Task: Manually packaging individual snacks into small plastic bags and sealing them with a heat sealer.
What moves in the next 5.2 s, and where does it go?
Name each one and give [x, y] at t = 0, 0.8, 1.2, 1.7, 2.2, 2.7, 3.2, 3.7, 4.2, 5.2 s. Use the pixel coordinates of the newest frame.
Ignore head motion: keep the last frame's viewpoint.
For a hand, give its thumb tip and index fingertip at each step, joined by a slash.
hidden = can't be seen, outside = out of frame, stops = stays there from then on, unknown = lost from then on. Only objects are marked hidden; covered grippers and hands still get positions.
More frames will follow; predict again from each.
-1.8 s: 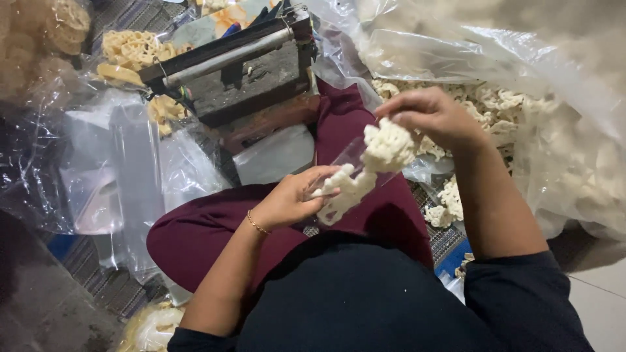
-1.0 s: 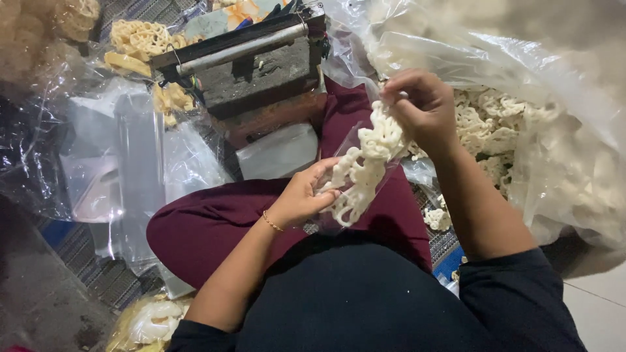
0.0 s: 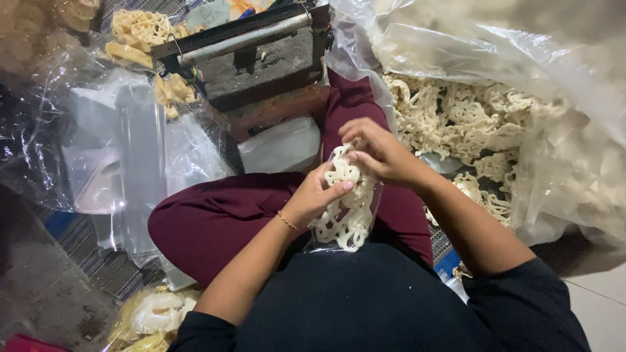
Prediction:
small clear plastic bag: [346, 202] [340, 210] [337, 200] [328, 189] [326, 183] [340, 167] [332, 174] [304, 145] [272, 97] [285, 140]
white lacy cracker: [347, 176] [344, 193] [342, 190] [332, 180] [328, 177] [343, 170] [332, 174] hidden hidden hidden
left hand: [353, 186]/[349, 161] [350, 189]/[350, 158] [344, 172]/[347, 145] [332, 157]/[334, 144] [302, 145]/[316, 122] [287, 140]/[291, 118] [297, 139]/[295, 147] [273, 141]/[274, 124] [230, 66]/[235, 69] [272, 112]/[275, 115]
right hand: [350, 154]/[343, 143] [349, 180]/[348, 173] [348, 161]/[347, 162] [361, 140]/[348, 120] [362, 129]/[347, 132] [382, 121]/[379, 134] [376, 135]/[381, 145] [349, 141]/[340, 134] [292, 44]/[295, 47] [274, 112]/[271, 104]

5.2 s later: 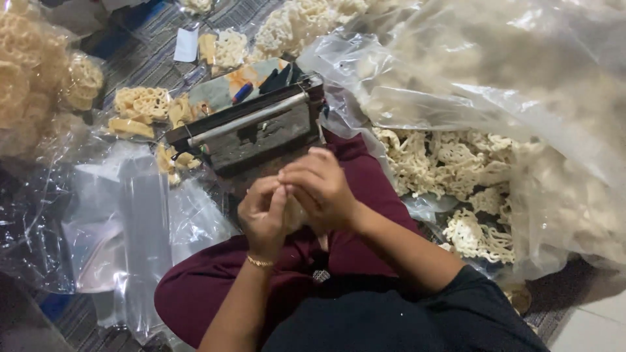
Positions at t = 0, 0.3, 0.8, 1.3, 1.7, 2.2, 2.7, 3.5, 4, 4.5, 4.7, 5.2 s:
small clear plastic bag: [296, 210] [317, 233] [333, 283] [364, 335] [346, 40] hidden hidden hidden hidden hidden hidden hidden
small clear plastic bag: hidden hidden hidden hidden hidden [285, 198] [284, 200] [289, 217] [329, 220] [309, 222] [319, 197] [343, 245]
white lacy cracker: hidden hidden hidden hidden hidden hidden hidden [446, 159] [363, 211] [350, 215] [357, 205] [355, 195]
left hand: [282, 184]/[285, 187] [281, 222]/[286, 223] [342, 320]/[331, 290] outside [293, 200]/[289, 206] [280, 216]/[263, 199] [266, 215]/[257, 194] [254, 220]/[249, 208] [343, 216]/[350, 197] [358, 238]/[373, 210] [374, 247]/[365, 215] [348, 212]/[342, 180]
right hand: [285, 188]/[281, 179] [354, 202]/[352, 201] [335, 286]/[327, 263] [340, 274]/[333, 265] [396, 147]/[382, 127] [468, 206]/[491, 197] [405, 176]/[412, 173] [426, 164]/[433, 164] [391, 212]/[375, 187] [355, 230]/[349, 208] [360, 216]/[358, 210] [360, 202]/[358, 163]

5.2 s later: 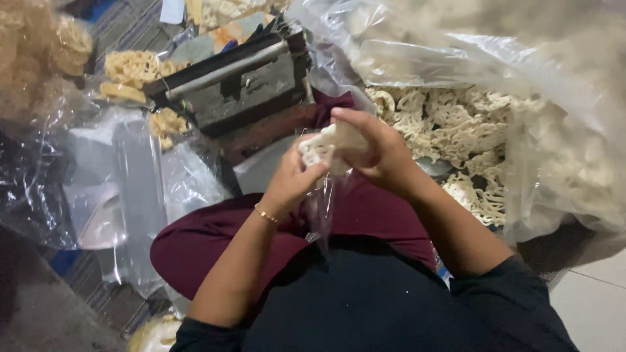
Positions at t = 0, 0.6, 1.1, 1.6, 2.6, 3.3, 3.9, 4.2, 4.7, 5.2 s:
small clear plastic bag: [323, 200] [337, 216] [342, 204] [338, 201] [329, 178] [365, 194] [350, 192] [346, 191] [343, 190] [346, 217]
white lacy cracker: [331, 147] [338, 158] [344, 170] [341, 198] [327, 183] [358, 204] [348, 203] [345, 201] [338, 198] [340, 228]
white lacy cracker: hidden hidden hidden hidden [450, 113] [406, 111] [462, 144] hidden hidden hidden
white lacy cracker: hidden hidden hidden hidden hidden hidden hidden hidden [450, 109] [361, 146]
left hand: [327, 167]/[323, 136] [345, 182]/[337, 170] [349, 199]/[346, 186] [333, 162]/[346, 148] [314, 173]/[320, 149] [348, 186]/[357, 166] [334, 191]/[343, 167] [331, 190]/[339, 165] [323, 189]/[332, 159] [328, 199]/[338, 179]
right hand: [337, 156]/[332, 112] [341, 154]/[342, 123] [347, 160]/[340, 129] [338, 170]/[339, 170] [459, 108]/[470, 97] [421, 111]/[432, 87] [461, 148]/[477, 136] [441, 172]/[450, 162] [460, 131]/[457, 118] [394, 149]/[372, 138]

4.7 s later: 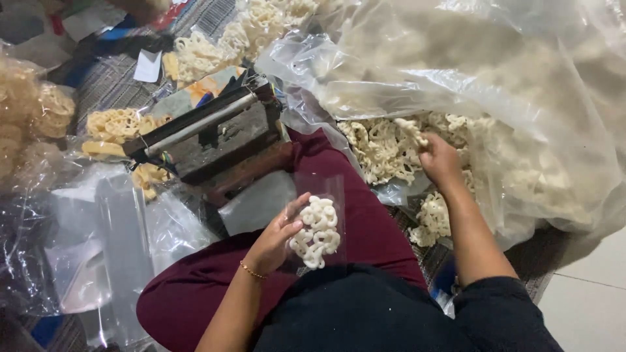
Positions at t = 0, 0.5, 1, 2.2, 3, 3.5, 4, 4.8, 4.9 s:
small clear plastic bag: [319, 223] [327, 249] [326, 243] [318, 237] [318, 244] [309, 232] [292, 221] [269, 212] [266, 208]
white lacy cracker: [315, 232] [322, 260] [318, 267] [313, 253] hidden hidden hidden hidden hidden
white lacy cracker: [411, 135] [328, 181] [320, 200] [307, 193] [309, 219] [308, 233] [291, 227] [269, 216] [266, 212]
left hand: [299, 225]/[306, 195] [306, 233]/[315, 212] [307, 233]/[317, 207] [315, 245]/[306, 213] [328, 269]/[321, 224] [306, 225]/[306, 212] [278, 211]/[283, 188] [230, 204]/[237, 192] [233, 208]/[236, 189]
right hand: [423, 154]/[419, 142] [359, 180]/[336, 174] [355, 192]/[325, 191] [330, 167]/[312, 170] [319, 188]/[313, 190] [310, 215]/[311, 210] [314, 185]/[305, 161] [316, 185]/[299, 185] [307, 193]/[299, 189]

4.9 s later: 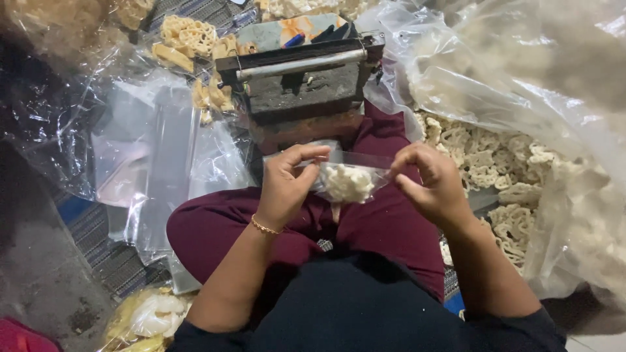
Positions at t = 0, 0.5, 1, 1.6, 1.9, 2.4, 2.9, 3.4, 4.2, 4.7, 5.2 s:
small clear plastic bag: [349, 179] [321, 121] [317, 117] [326, 156] [347, 192] [348, 214] [333, 218] hidden hidden hidden hidden
small cracker scrap: hidden hidden hidden hidden hidden hidden hidden hidden [483, 310] [514, 311] hidden
left hand: [316, 166]/[329, 149] [291, 95]/[295, 101] [281, 85]/[283, 87] [317, 129]/[319, 131] [306, 163]/[313, 162] [359, 223]/[358, 186] [331, 217]/[327, 202] [311, 174]/[298, 160] [308, 181]/[292, 156] [284, 171]/[290, 160] [280, 165]/[277, 157]
right hand: [395, 179]/[390, 172] [352, 83]/[350, 81] [344, 73]/[346, 74] [324, 121]/[322, 128] [389, 157]/[379, 158] [350, 238]/[350, 202] [337, 251]/[325, 215] [478, 152]/[460, 158] [489, 310]/[483, 315] [458, 271]/[472, 239] [492, 211]/[517, 204]

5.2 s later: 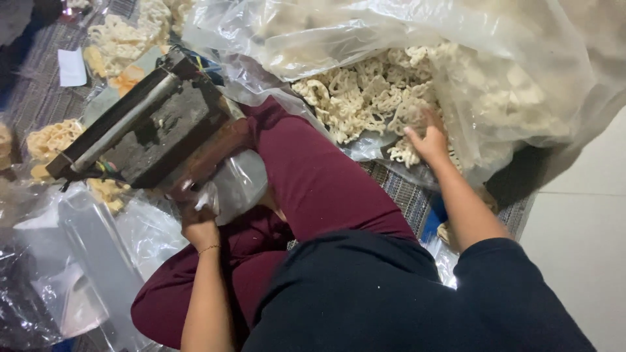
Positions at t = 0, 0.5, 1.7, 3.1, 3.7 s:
small clear plastic bag: [233, 188] [230, 190] [231, 188] [247, 229] [259, 221]
white lacy cracker: hidden hidden [385, 132] [268, 160] [260, 187]
left hand: [205, 206]/[197, 200] [207, 214]/[203, 208] [227, 188]/[227, 190] [217, 221]/[219, 209] [235, 220]/[236, 211]
right hand: [404, 131]/[421, 111] [397, 120]/[409, 96] [391, 135]/[402, 113] [274, 179]/[267, 133] [261, 200]/[234, 184]

